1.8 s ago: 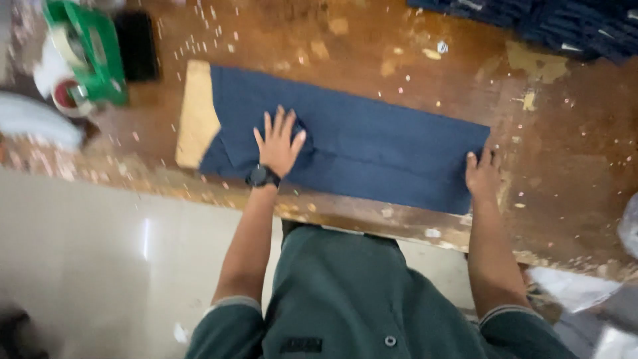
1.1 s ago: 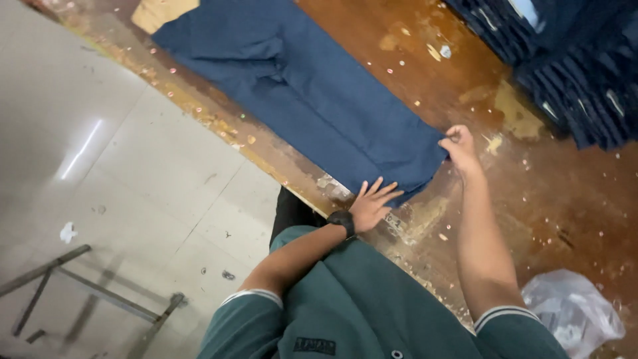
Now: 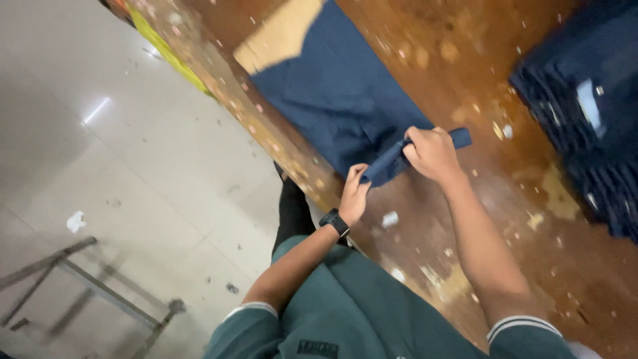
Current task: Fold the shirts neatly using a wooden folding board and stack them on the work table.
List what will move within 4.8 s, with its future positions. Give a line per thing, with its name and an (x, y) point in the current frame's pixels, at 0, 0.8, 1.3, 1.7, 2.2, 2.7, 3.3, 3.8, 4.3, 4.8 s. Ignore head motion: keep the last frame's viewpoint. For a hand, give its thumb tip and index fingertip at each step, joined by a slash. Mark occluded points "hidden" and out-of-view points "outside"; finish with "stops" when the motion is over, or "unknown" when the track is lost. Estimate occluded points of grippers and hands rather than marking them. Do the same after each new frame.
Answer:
navy shirt with patterned stripe: (354, 110) (316, 72) (330, 85) (333, 95) (327, 75) (324, 64) (329, 69) (337, 71) (334, 69) (331, 66)
wooden folding board: (279, 35) (285, 23) (340, 159) (340, 162) (341, 156) (414, 215) (435, 204) stops
left hand: (368, 180)/(372, 168) (259, 78)/(253, 82) (280, 149)/(287, 138) (297, 127)/(299, 110) (315, 64)/(318, 38) (314, 104)/(314, 94) (322, 105)/(319, 110) (329, 108)/(328, 109) (322, 102)/(326, 100) (318, 119)/(325, 92)
right hand: (408, 146)/(409, 140) (342, 32)/(359, 23) (397, 130)/(382, 108) (354, 181)/(349, 177) (349, 149)/(350, 153) (403, 258)/(409, 252) (339, 132)/(347, 109) (339, 124)/(343, 99) (334, 116)/(332, 119) (329, 107)/(324, 109)

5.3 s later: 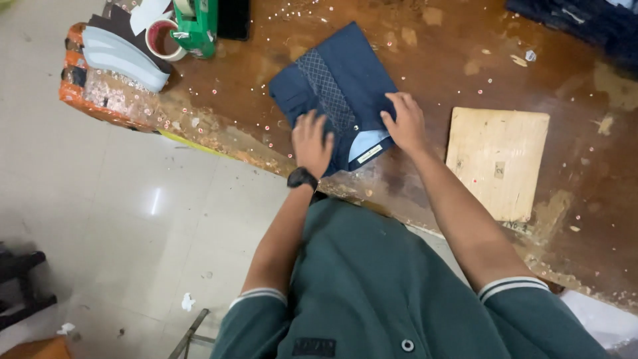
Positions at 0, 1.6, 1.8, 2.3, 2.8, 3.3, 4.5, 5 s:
navy shirt with patterned stripe: (337, 95) outside outside outside hidden hidden hidden hidden
left hand: (330, 134)/(324, 116) outside outside outside (324, 217)/(317, 203) outside outside outside

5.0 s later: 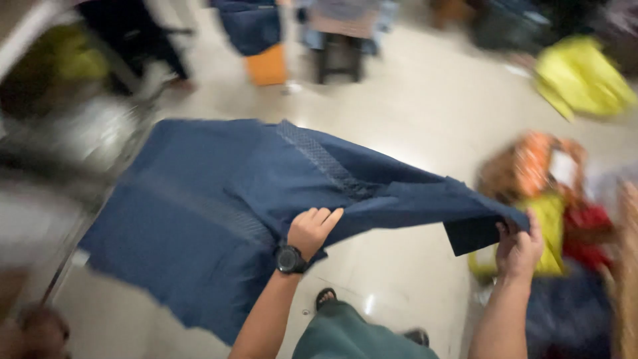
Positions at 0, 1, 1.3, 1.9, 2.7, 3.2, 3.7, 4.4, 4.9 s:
navy shirt with patterned stripe: (349, 184) outside outside outside outside outside outside outside outside
left hand: (333, 214)/(342, 211) outside outside outside outside outside outside outside (586, 320)/(595, 312)

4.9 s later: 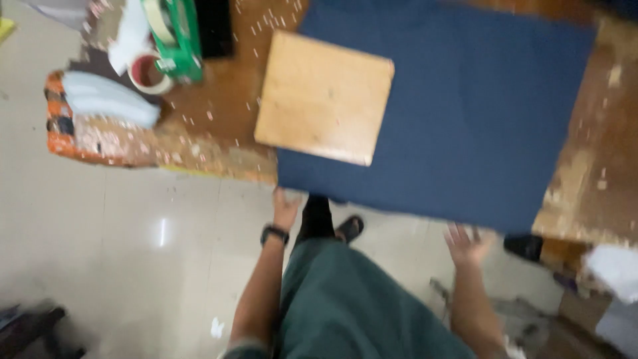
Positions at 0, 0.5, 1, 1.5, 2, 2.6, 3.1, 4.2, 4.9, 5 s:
navy shirt with patterned stripe: (439, 115) (437, 128) (438, 97) (441, 101) (437, 121) (421, 136) (403, 128) (393, 121) (378, 108) (363, 101)
left hand: (297, 197)/(287, 181) (311, 161)/(297, 155) (372, 117)/(376, 99) outside (335, 47)/(321, 27) (398, 115)/(399, 97) (537, 183)/(552, 160) (485, 172)/(481, 178) (458, 173)/(455, 165) (419, 152)/(414, 150)
right hand: (494, 234)/(475, 228) (542, 214)/(539, 210) (477, 164)/(496, 149) (564, 52)/(578, 31) (568, 113)/(570, 102) (512, 123)/(531, 104) (582, 120)/(595, 106) (501, 88)/(503, 71) (481, 127)/(480, 122) (428, 100)/(432, 93)

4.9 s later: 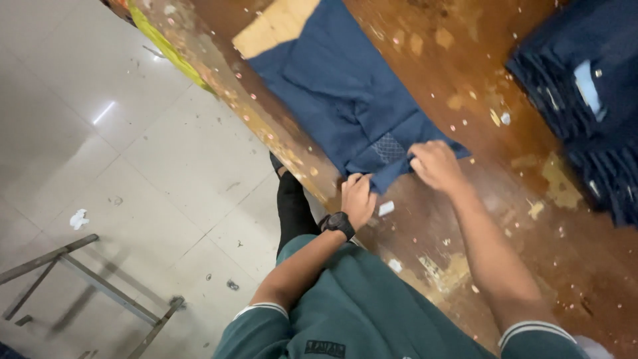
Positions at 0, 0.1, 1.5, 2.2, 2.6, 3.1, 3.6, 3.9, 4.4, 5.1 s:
wooden folding board: (274, 25) (274, 25) (336, 151) (389, 216) (459, 163) stops
navy shirt with patterned stripe: (349, 100) (336, 77) (319, 83) (328, 79) (321, 76) (326, 109) (399, 130) (402, 72) outside outside
left hand: (371, 191)/(372, 182) (350, 146)/(348, 143) (277, 147)/(280, 135) (297, 73)/(302, 48) (280, 120)/(264, 105) (289, 124)/(277, 111) (336, 125)/(344, 103) (346, 77)/(360, 52) outside (248, 158)/(233, 142)
right hand: (410, 161)/(411, 157) (382, 100)/(389, 98) (387, 139)/(386, 131) (415, 255)/(412, 258) (413, 129)/(425, 130) (359, 129)/(362, 130) (413, 156)/(427, 131) (401, 125)/(406, 106) (506, 20)/(516, 7) (264, 158)/(256, 144)

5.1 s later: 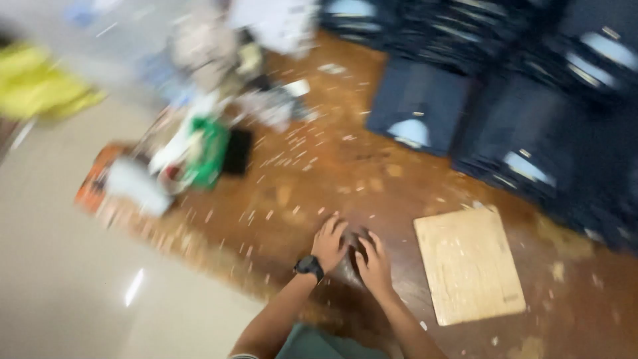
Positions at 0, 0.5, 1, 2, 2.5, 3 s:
navy shirt with patterned stripe: hidden (8, 215) (8, 215) (192, 168) (302, 258) outside
left hand: (349, 241)/(349, 223) (277, 238)/(276, 218) (94, 265)/(99, 265) (192, 234)/(191, 232) (256, 211)/(266, 203) (318, 295)/(304, 282)
right hand: (360, 252)/(363, 238) (305, 240)/(304, 227) (133, 195)/(140, 195) (347, 262)/(366, 259) outside unknown

